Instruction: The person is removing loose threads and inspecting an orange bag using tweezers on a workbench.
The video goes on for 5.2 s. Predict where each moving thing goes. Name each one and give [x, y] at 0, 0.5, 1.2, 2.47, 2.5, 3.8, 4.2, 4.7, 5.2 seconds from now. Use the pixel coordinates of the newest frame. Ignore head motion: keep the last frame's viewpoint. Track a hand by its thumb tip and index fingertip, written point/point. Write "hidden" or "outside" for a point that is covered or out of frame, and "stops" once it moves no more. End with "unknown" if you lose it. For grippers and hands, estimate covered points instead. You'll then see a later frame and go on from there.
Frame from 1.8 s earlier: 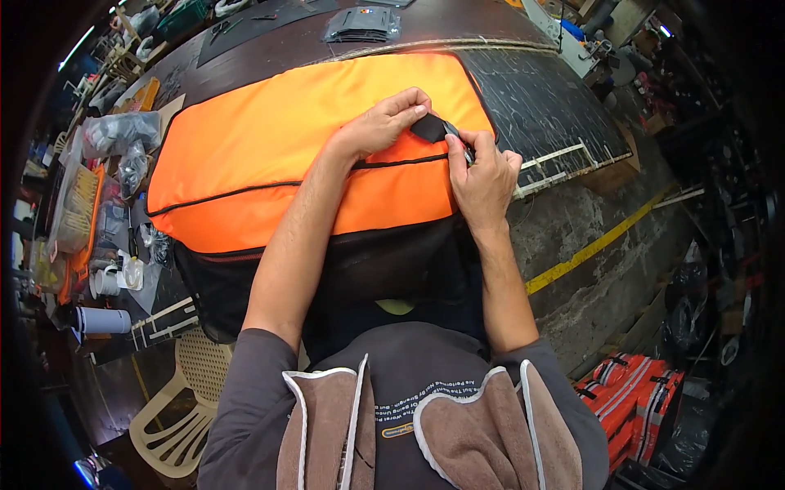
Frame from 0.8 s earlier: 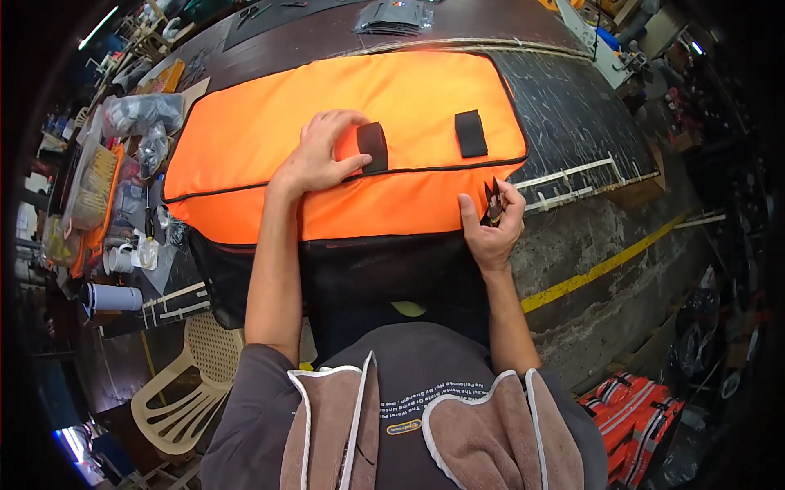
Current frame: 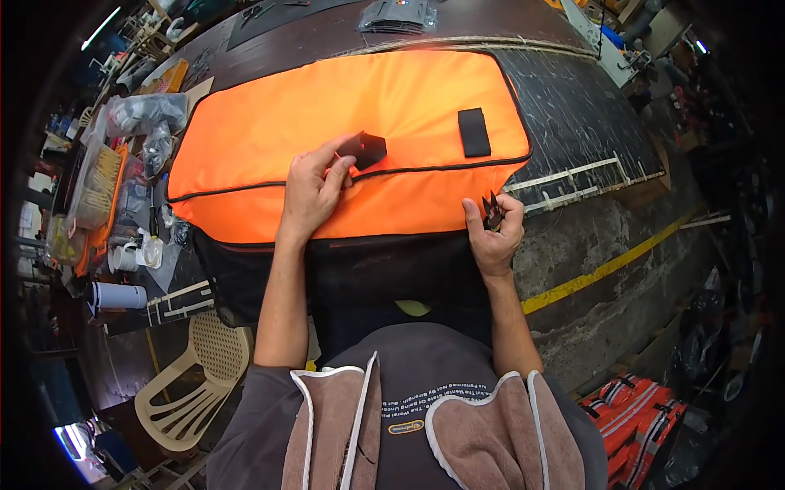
orange bag with black trim and mesh flap: [350, 165] [347, 159] [318, 163] [318, 163] [318, 163] [318, 163] [355, 153] [343, 169] [344, 83]
small metal thread snips: [492, 211] [494, 235] [503, 237] [407, 234] [403, 229] [419, 153] [544, 93] [550, 159] [650, 105]
left hand: [350, 157]/[355, 140] [354, 95]/[349, 90] [164, 211]/[164, 205] [263, 170]/[265, 167] [263, 170]/[265, 168] [157, 159]/[169, 163] [206, 123]/[192, 136] [162, 185]/[169, 191] [149, 172]/[160, 161]
right hand: [464, 201]/[490, 201] [469, 218]/[497, 230] [468, 220]/[491, 243] [382, 242]/[402, 222] [378, 238]/[397, 216] [407, 144]/[433, 156] [510, 97]/[538, 107] [534, 156]/[540, 163] [643, 97]/[621, 90]

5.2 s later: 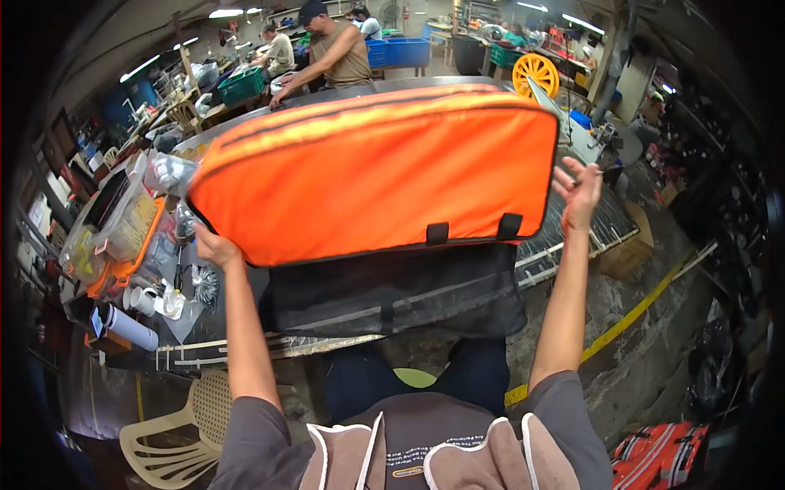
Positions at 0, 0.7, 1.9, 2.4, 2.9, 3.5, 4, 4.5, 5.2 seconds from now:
orange bag with black trim and mesh flap: [374, 184] [399, 207] [408, 205] [411, 204] [427, 204] [427, 199] [420, 198] [427, 195] [429, 195]
small metal thread snips: [601, 174] [545, 130] [599, 244] [592, 228] [575, 236] [553, 230] [540, 218] [513, 252] [527, 217]
left hand: [197, 222]/[205, 217] [242, 203]/[247, 194] [255, 248]/[255, 234] [339, 216]/[333, 193] [397, 200]/[390, 185] [380, 188]/[378, 185] [504, 193]/[514, 193] [500, 194]/[506, 195] [503, 186]/[506, 186]
right hand: [593, 169]/[578, 170] [528, 123]/[540, 142] [579, 221]/[587, 215] [574, 207]/[576, 217] [557, 210]/[562, 237] [538, 206]/[550, 224] [522, 199]/[536, 211] [500, 240]/[507, 245] [522, 212]/[530, 219]

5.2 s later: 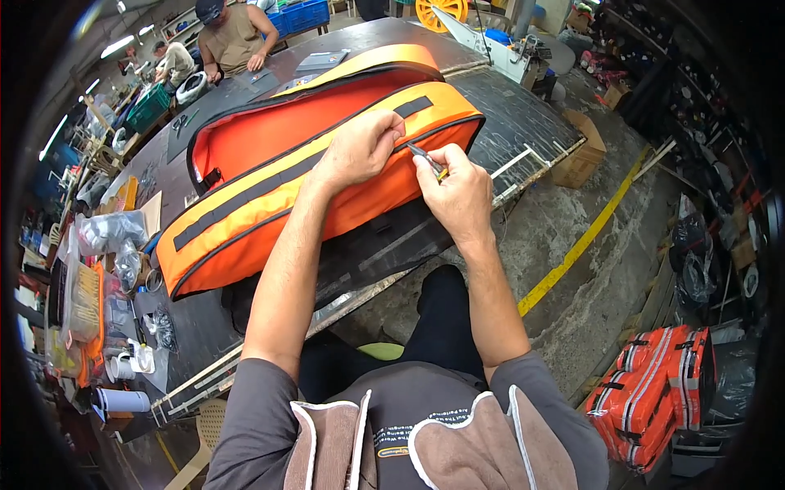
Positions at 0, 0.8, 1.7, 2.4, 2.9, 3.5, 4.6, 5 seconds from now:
small metal thread snips: [428, 160] [422, 157] [441, 159] [436, 141] [436, 142] [439, 152] [425, 154] [421, 153]
right hand: [420, 157]/[434, 162] [413, 153]/[427, 159] [427, 141]/[429, 153] [416, 135]/[415, 145] [416, 134]/[414, 143] [428, 147]/[444, 145] [417, 151]/[428, 151] [414, 150]/[425, 152]

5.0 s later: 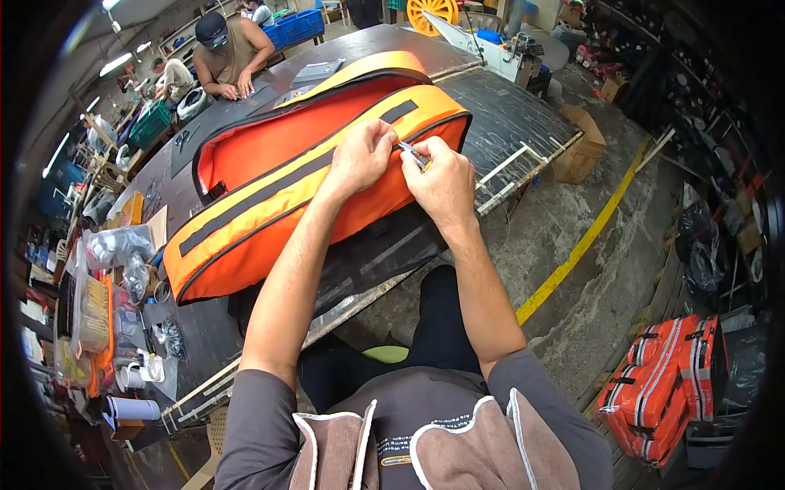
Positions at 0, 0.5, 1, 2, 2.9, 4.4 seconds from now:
orange bag with black trim and mesh flap: [313, 176] [313, 176] [313, 176] [285, 199] [305, 188] [296, 200]
small metal thread snips: [413, 154] [414, 159] [402, 158] [466, 240] [447, 272] [502, 247]
left hand: [392, 136]/[389, 138] [389, 131]/[387, 136] [380, 130]/[380, 139] [219, 330]/[242, 343] [255, 215]/[239, 189] [227, 330]/[211, 305]
right hand: [406, 152]/[417, 154] [406, 157]/[419, 158] [398, 158]/[410, 153] [445, 227]/[463, 248] [427, 264]/[446, 277] [484, 239]/[501, 250]

